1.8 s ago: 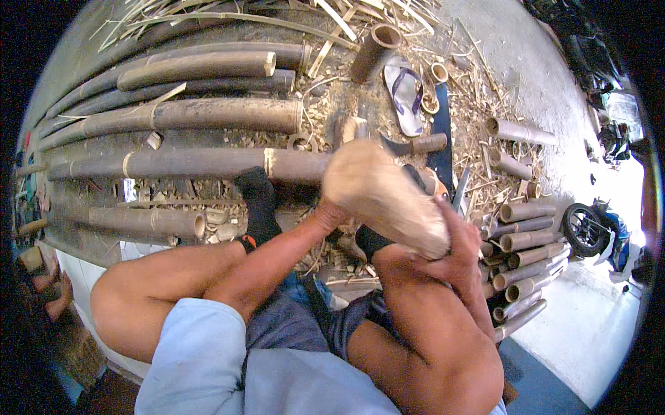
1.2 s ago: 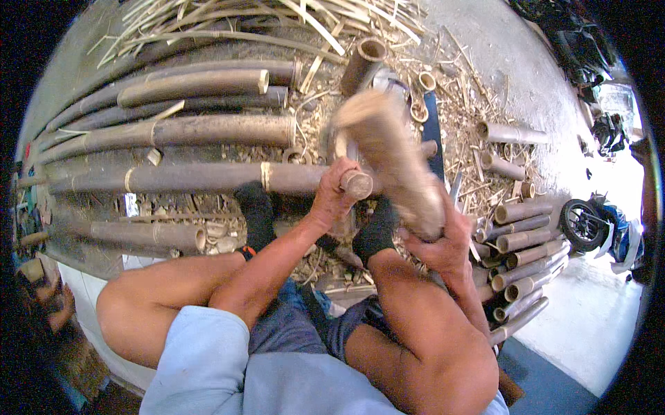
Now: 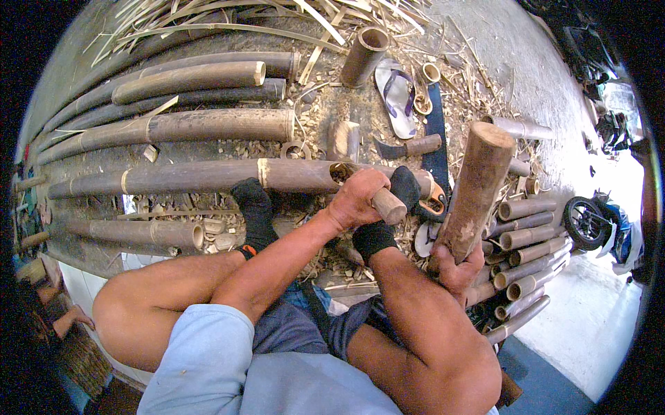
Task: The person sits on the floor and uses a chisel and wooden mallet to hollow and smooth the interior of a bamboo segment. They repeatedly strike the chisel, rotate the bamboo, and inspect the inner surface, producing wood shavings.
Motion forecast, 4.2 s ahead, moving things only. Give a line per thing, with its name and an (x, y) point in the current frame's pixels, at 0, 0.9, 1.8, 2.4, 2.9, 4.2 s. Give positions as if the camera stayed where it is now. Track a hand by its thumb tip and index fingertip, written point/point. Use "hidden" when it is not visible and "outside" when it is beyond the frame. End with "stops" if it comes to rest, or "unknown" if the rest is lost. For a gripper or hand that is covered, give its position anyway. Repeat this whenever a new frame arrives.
thick wooden mallet: (473, 195) (423, 171) (413, 177) (448, 191) (445, 189) (435, 138)
wooden-handled chisel: (382, 200) (378, 183) (379, 187) (398, 212) (380, 200) (367, 161)
left hand: (389, 211)/(388, 189) (386, 195)/(381, 177) (386, 196)/(381, 177) (396, 221)/(397, 195) (388, 209)/(384, 184) (380, 169)/(366, 153)
right hand: (431, 245)/(453, 221) (409, 227)/(438, 192) (411, 231)/(439, 195) (424, 239)/(448, 213) (421, 240)/(444, 211) (408, 201)/(435, 166)

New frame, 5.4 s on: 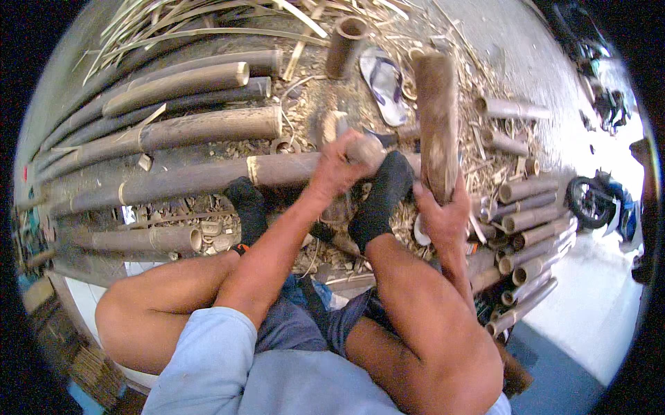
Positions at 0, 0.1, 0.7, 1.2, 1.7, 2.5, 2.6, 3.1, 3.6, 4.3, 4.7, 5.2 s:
thick wooden mallet: (436, 127) (386, 131) (377, 150) (443, 160) (398, 281) stops
wooden-handled chisel: (362, 151) (351, 145) (328, 160) (272, 91) (302, 135) hidden hidden hidden hidden hidden hidden hidden
long bamboo pole with a carved hole: (213, 176) (213, 176) (213, 176) (213, 176) (213, 176) (225, 167) (220, 166) (200, 170) (205, 177) (190, 179) stops
medium-length tan bamboo tube: (175, 85) (175, 85) (175, 85) (175, 85) (175, 85) (175, 85) (175, 85) (175, 85) (175, 85) (167, 89) (152, 107) (158, 56)
left hand: (374, 166)/(369, 145) (366, 158)/(363, 141) (350, 160)/(342, 145) (302, 91)/(298, 91) (308, 151)/(293, 124) (289, 171)/(300, 136) (285, 169)/(296, 133) (283, 169)/(281, 133) (300, 188)/(294, 147) (238, 71)/(215, 70) (202, 90)/(203, 105) (207, 36)/(177, 43)
right hand: (402, 190)/(432, 152) (392, 186)/(417, 146) (380, 196)/(405, 145) (412, 208)/(438, 186) (413, 298)/(431, 292) (414, 276)/(428, 273) (419, 284)/(433, 283) (414, 300)/(423, 303) (427, 258)/(446, 252) (336, 173)/(354, 156) (338, 173)/(354, 157) (370, 203)/(381, 189)

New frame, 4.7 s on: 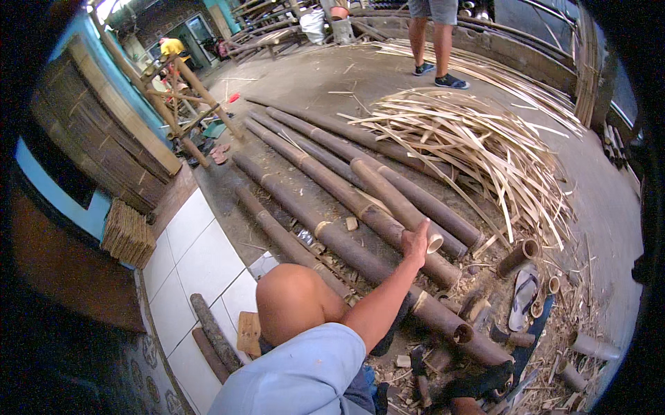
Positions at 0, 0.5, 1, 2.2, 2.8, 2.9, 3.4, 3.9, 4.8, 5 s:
long bamboo pole with a carved hole: (359, 257) (359, 257) (359, 257) (359, 257) (359, 257) (359, 257) (359, 257) (359, 257) (384, 274) (384, 274)
medium-length tan bamboo tube: (395, 201) (464, 208) (504, 275) (530, 325) (522, 323) (523, 324) (532, 331) (549, 247) (540, 356) (540, 356)
left hand: (429, 223)/(417, 229) (481, 216)/(457, 196) (523, 249)/(509, 220) (540, 335)/(540, 286) (510, 351)/(524, 309) (508, 350)/(523, 306) (506, 359)/(514, 322) (518, 268)/(516, 250) (380, 251)/(346, 265) (380, 251)/(346, 265)
right hand: (456, 338)/(472, 335) (458, 371)/(470, 368) outside (524, 253)/(555, 225) (578, 325)/(569, 275) (566, 336)/(581, 272) (588, 332)/(586, 297) (491, 311)/(516, 301) (471, 347)/(497, 334) (464, 354)/(493, 336)

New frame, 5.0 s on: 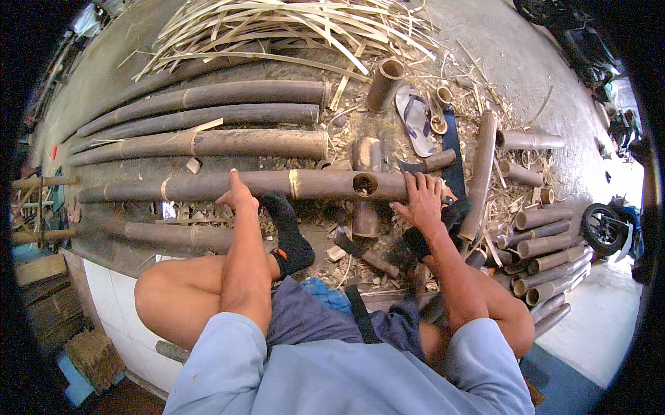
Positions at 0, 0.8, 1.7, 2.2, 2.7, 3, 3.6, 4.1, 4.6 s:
long bamboo pole with a carved hole: (258, 185) (260, 180) (262, 177) (258, 180) (264, 178) (267, 175) (264, 174) stops
curved carving knife with wooden handle: (430, 163) (430, 163) (433, 153) (384, 221) (365, 230) (385, 225) (396, 194) (360, 226) (341, 206)
left hand: (236, 169)/(220, 205) (240, 164)/(214, 193) (338, 204)/(344, 169) (355, 208)/(354, 174) (370, 207)/(350, 176) (375, 201)/(351, 176) (367, 195)/(354, 182) (345, 213)/(351, 173) (344, 196)/(350, 174)
right hand: (391, 207)/(408, 174) (389, 209)/(407, 178) (434, 159)/(439, 150) (376, 214)/(378, 212) (359, 221)/(359, 223) (376, 221)/(375, 224) (396, 204)/(396, 201) (354, 240)/(363, 231) (337, 192)/(336, 199)

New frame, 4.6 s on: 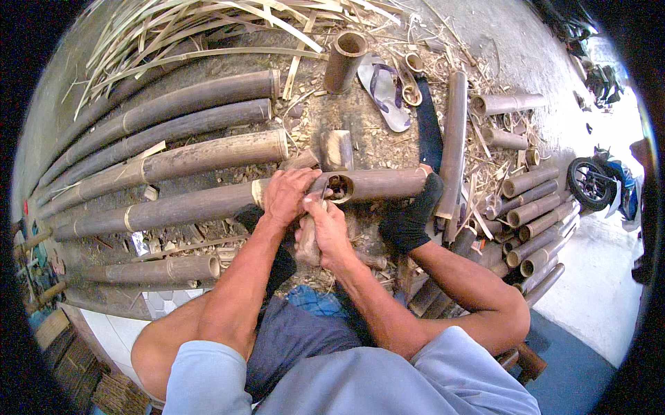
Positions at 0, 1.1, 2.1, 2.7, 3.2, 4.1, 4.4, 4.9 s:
curved carving knife with wooden handle: (313, 215) (371, 213) (324, 223) (348, 233) (380, 158) (352, 148) (368, 157) (390, 175)
left hand: (315, 194)/(317, 170) (350, 190)/(315, 168) (316, 196)/(316, 171) (328, 201)/(318, 165) (395, 143)/(383, 135) (331, 115)/(356, 148) (360, 124)/(371, 163) (392, 154)/(393, 148)
right hand: (306, 200)/(306, 206) (361, 218)/(364, 213) (313, 206)/(313, 214) (340, 213)/(337, 221) (404, 151)/(387, 138) (324, 107)/(324, 110) (359, 110)/(359, 112) (400, 134)/(399, 132)

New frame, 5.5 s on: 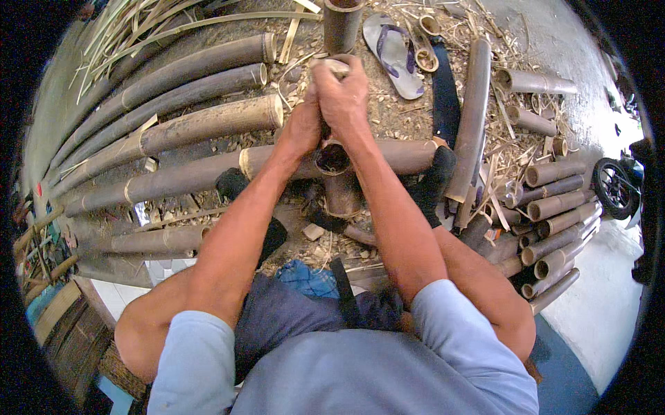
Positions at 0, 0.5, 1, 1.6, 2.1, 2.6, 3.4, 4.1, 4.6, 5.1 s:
long bamboo pole with a carved hole: (208, 171) (208, 171) (208, 171) (208, 171) (208, 171) (208, 171) (200, 183) (205, 176) stops
curved carving knife with wooden handle: (328, 109) (272, 145) (283, 141) (386, 139) (346, 119) (263, 161) (338, 199) (370, 180) (348, 195) (307, 194)
left hand: (324, 86)/(330, 96) (286, 146)/(273, 135) (290, 151)/(294, 143) (386, 105)/(378, 144) (350, 84)/(344, 103) (266, 167)/(283, 157) (333, 172)/(323, 136) (353, 161)/(323, 137) (303, 177)/(294, 133) (301, 159)/(297, 133)
right hand: (316, 63)/(332, 60) (241, 142)/(254, 118) (251, 141)/(253, 123) (394, 90)/(403, 94) (349, 64)/(349, 67) (234, 170)/(234, 156) (323, 202)/(333, 192) (362, 189)/(367, 172) (336, 207)/(338, 197) (313, 165)/(305, 172)

